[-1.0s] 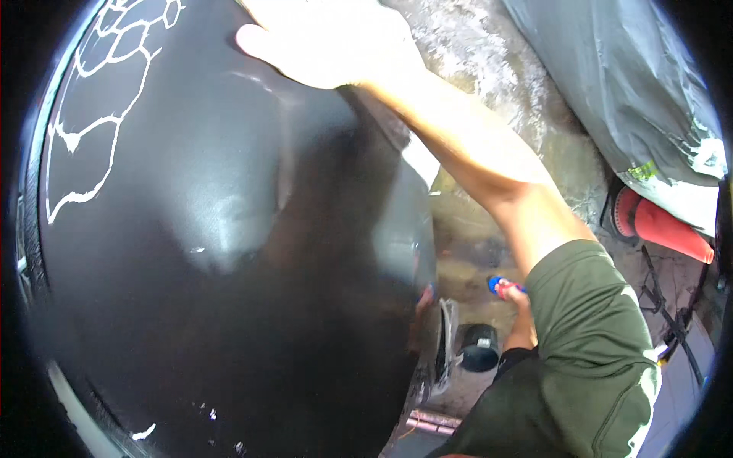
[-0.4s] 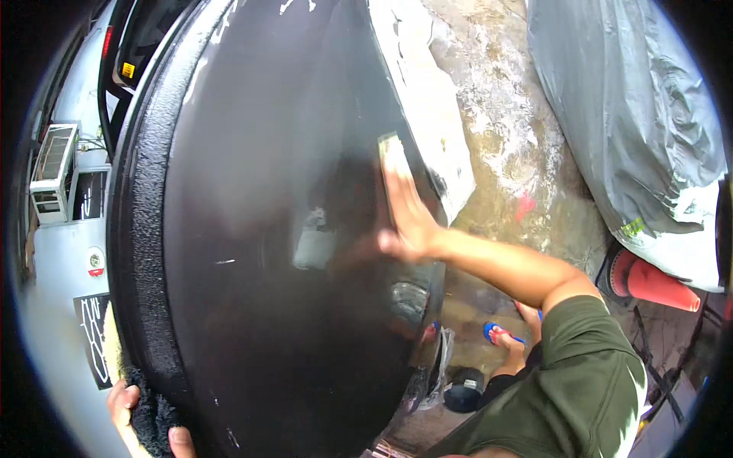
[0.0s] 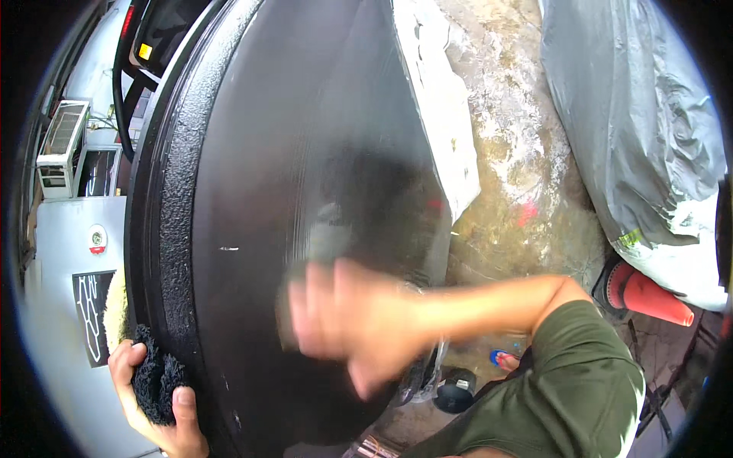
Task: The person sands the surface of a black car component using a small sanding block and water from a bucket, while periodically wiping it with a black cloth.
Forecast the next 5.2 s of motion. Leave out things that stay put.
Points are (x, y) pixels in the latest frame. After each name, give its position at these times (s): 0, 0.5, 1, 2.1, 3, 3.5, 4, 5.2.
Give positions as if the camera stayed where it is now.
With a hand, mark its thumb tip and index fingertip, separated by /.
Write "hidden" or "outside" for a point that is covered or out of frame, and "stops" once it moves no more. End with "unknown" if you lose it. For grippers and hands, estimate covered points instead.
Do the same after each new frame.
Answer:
sanding block wrapped in green sandpaper: (294, 311) (268, 387) (326, 279) (315, 386) (338, 397) (406, 328) (350, 369) (262, 357)
black fluffy cloth: (158, 379) (161, 352) (144, 322) (180, 436) (142, 437) (127, 434) (139, 446) (186, 435)
left hand: (179, 389)/(132, 348) (177, 346)/(130, 307) (158, 315)/(134, 284) (183, 430)/(165, 428) (140, 433)/(124, 420) (122, 440)/(107, 424) (133, 445)/(119, 427) (201, 424)/(177, 421)
right hand: (318, 224)/(303, 167) (337, 447)/(275, 418) (317, 368)/(301, 311) (302, 429)/(294, 384) (344, 444)/(322, 409) (355, 387)/(373, 334) (333, 422)/(338, 375) (274, 403)/(236, 356)

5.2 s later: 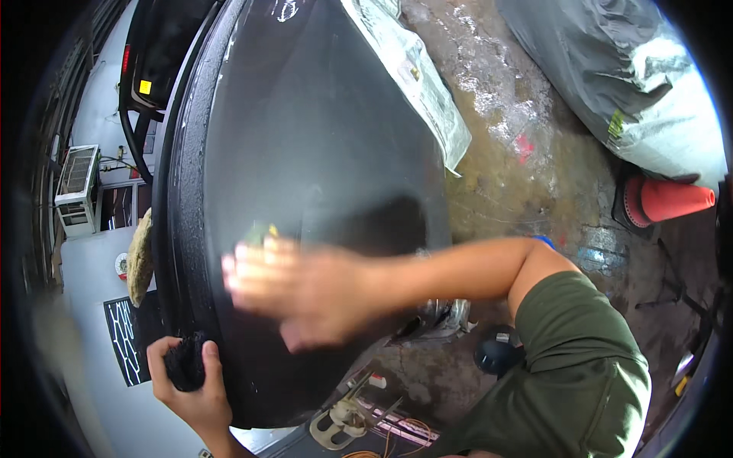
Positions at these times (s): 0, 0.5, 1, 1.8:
sanding block wrapped in green sandpaper: (259, 246) (271, 101) (304, 35) (384, 145)
black fluffy cloth: (186, 362) (157, 204) (142, 217) (104, 257)
left hand: (203, 348)/(178, 345) (174, 192)/(161, 194) (160, 200)/(150, 202) (108, 251)/(105, 228)
right hand: (274, 306)/(235, 243) (242, 162)/(247, 109) (256, 64)/(273, 55) (365, 215)/(367, 166)

